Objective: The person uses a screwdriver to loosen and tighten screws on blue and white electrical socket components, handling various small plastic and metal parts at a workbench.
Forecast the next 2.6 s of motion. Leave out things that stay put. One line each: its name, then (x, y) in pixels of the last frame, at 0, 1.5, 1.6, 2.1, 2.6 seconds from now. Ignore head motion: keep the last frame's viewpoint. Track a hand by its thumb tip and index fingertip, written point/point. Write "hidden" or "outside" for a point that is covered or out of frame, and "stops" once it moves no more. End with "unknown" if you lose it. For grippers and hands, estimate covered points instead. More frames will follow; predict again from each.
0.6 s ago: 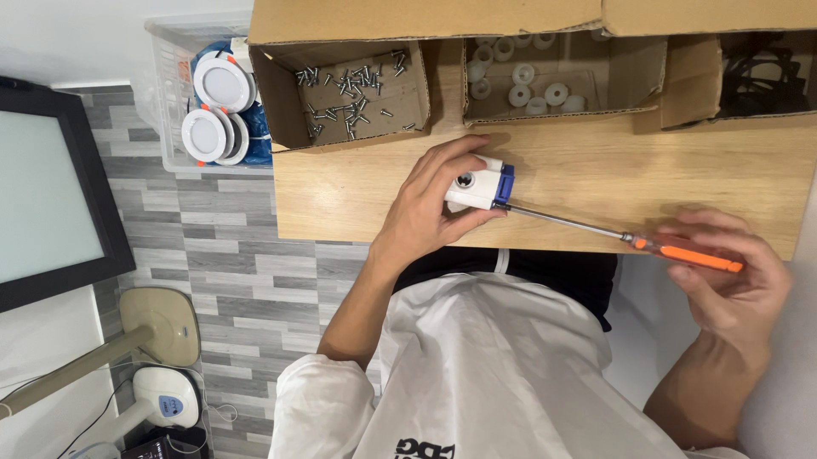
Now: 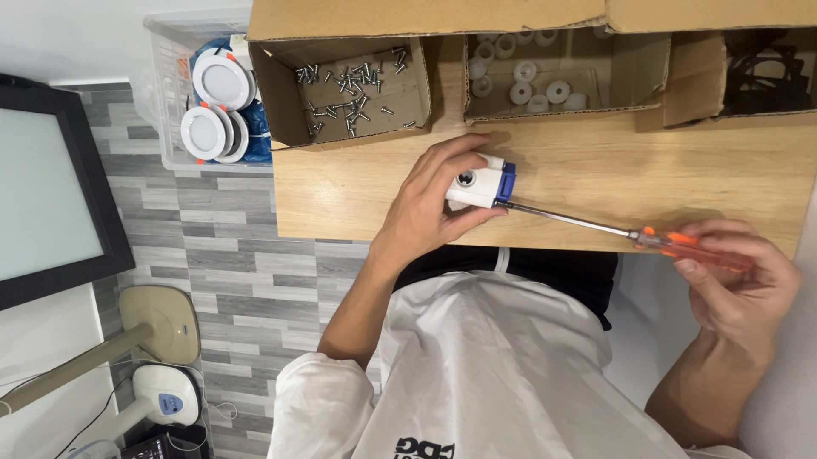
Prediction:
right hand: (676, 263)/(703, 245) (682, 265)/(714, 233) (710, 252)/(693, 222) (682, 262)/(712, 241) (693, 257)/(711, 234)

